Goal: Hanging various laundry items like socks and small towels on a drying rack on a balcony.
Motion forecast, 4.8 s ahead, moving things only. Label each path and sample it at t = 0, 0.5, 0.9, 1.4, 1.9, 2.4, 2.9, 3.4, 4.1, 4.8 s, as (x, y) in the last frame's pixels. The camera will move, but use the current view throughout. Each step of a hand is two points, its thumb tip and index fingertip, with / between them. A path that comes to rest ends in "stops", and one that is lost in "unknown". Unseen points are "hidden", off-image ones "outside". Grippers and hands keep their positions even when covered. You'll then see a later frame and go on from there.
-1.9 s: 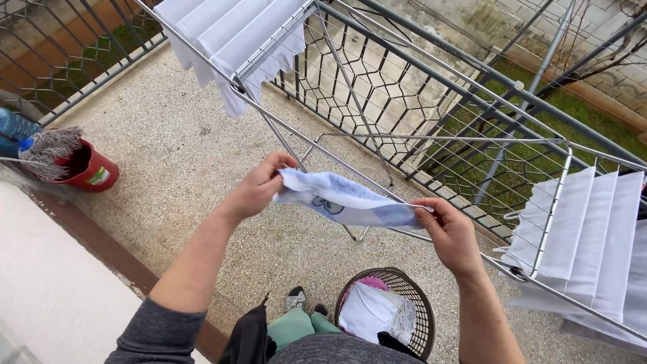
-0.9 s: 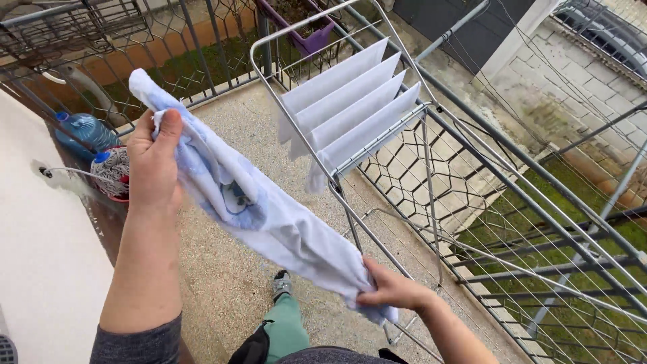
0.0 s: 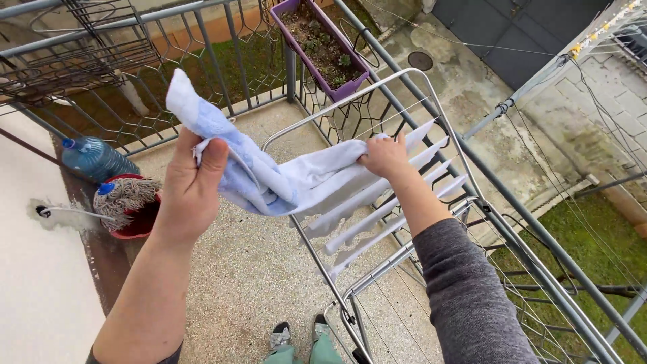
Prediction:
white towel with blue stripes: (278, 182) (340, 134) (355, 145) (343, 85) (354, 148) (356, 156) (363, 148) (354, 150) hidden hidden
left hand: (220, 144)/(229, 121) (346, 68)/(329, 75) (297, 126)/(285, 137) (277, 31)/(274, 44) (321, 150)/(317, 149) (315, 167)/(313, 157) (316, 168)/(316, 169) (287, 176)/(292, 169) outside outside
right hand: (362, 157)/(369, 149) (393, 76)/(387, 72) (437, 93)/(437, 88) (437, 7)/(454, 4) (388, 115)/(402, 117) (404, 104)/(408, 105) (427, 106)/(431, 102) (448, 207)/(450, 203) outside outside

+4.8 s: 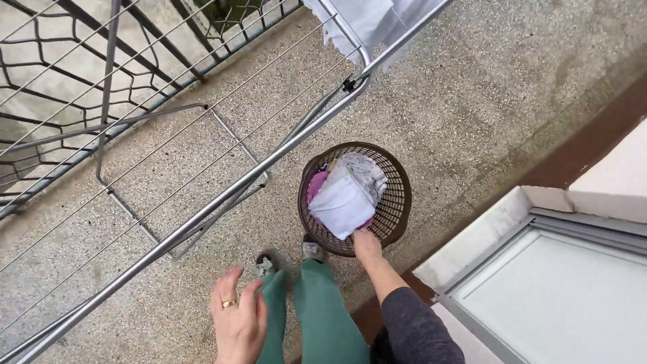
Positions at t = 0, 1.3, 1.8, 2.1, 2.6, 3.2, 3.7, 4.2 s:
white towel with orange stripes: (342, 204) (288, 269) (288, 277) (158, 331) outside outside outside outside
left hand: (259, 294)/(258, 283) (291, 301)/(302, 293) outside/(197, 354) outside outside outside unknown
right hand: (363, 240)/(357, 239) (316, 312)/(313, 307) (326, 288)/(321, 260) outside outside outside outside outside

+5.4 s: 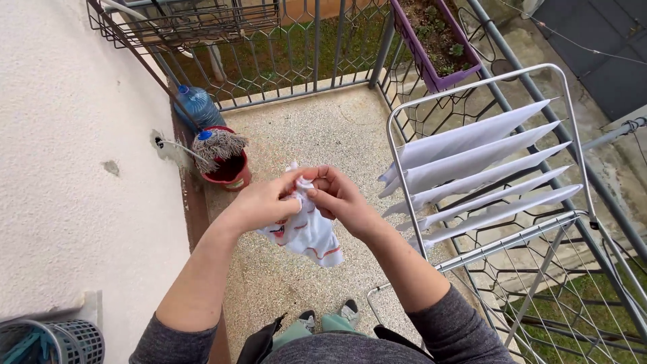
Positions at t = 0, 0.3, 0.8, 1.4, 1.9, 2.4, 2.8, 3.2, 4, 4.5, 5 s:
white towel with orange stripes: (305, 224) (301, 182) (274, 161) (449, 42) (485, 46) (498, 26) (486, 54) outside (454, 83) (467, 67) (460, 98)
left hand: (294, 200)/(295, 187) (247, 165)/(282, 135) (147, 103)/(160, 136) outside (496, 19)/(513, 23) outside (421, 90)/(412, 78) outside (394, 91)/(381, 103) (394, 103)/(380, 97) (388, 106)/(388, 106)
right hand: (310, 194)/(307, 178) (326, 269)/(330, 210) (366, 154)/(361, 144) (455, 129)/(482, 104) (479, 69)/(463, 75) (585, 6)/(590, 11) (541, 25)/(550, 21) outside (545, 55)/(553, 60) (547, 56)/(539, 52) (554, 71)/(544, 69)

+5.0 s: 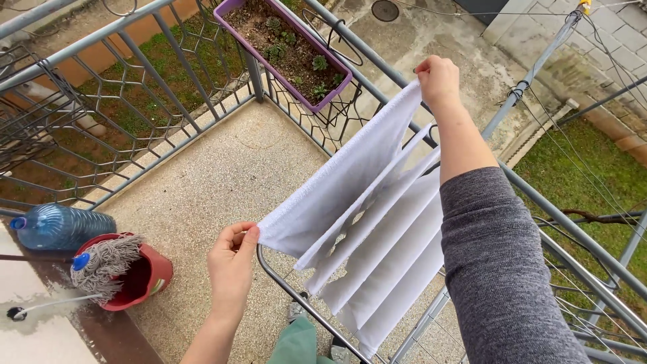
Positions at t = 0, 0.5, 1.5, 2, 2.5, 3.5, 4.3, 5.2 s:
left hand: (255, 231)/(257, 226) (273, 293)/(261, 275) outside outside outside outside outside outside
right hand: (428, 74)/(417, 73) (463, 160)/(469, 145) outside outside outside outside outside outside

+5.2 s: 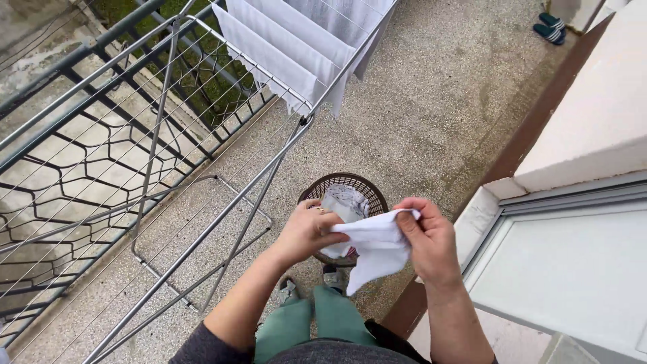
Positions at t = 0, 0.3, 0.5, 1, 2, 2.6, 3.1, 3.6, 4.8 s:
white towel with pink stripe: (376, 246) (385, 223) (382, 227) (456, 142) outside outside outside outside (297, 23)
left hand: (345, 240)/(337, 229) (336, 215)/(322, 202) (402, 226)/(397, 183) (508, 83)/(489, 98) unknown
right hand: (402, 214)/(399, 211) (474, 206)/(478, 200) (439, 207)/(439, 199) (361, 221)/(371, 204) (308, 22)/(318, 23) outside outside outside (339, 30)/(343, 26)

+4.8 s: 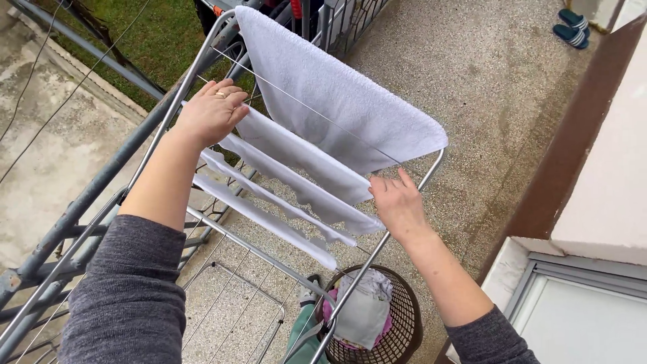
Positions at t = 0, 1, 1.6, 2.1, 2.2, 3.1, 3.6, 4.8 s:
white towel with pink stripe: (303, 157) (239, 146) stops
pale gray-green cloth: (361, 315) (361, 315) (361, 315) (356, 307) (366, 304) (398, 355) outside outside
left hand: (250, 107)/(247, 96) (423, 325)/(434, 318) (363, 343)/(358, 325) (349, 345)/(344, 333) (352, 340)/(347, 337) outside outside outside
right hand: (370, 189)/(374, 182) (439, 309)/(432, 298) (388, 322)/(377, 305) (362, 320)/(362, 316) (358, 323)/(357, 317) (417, 353)/(411, 339) outside outside/(404, 360)

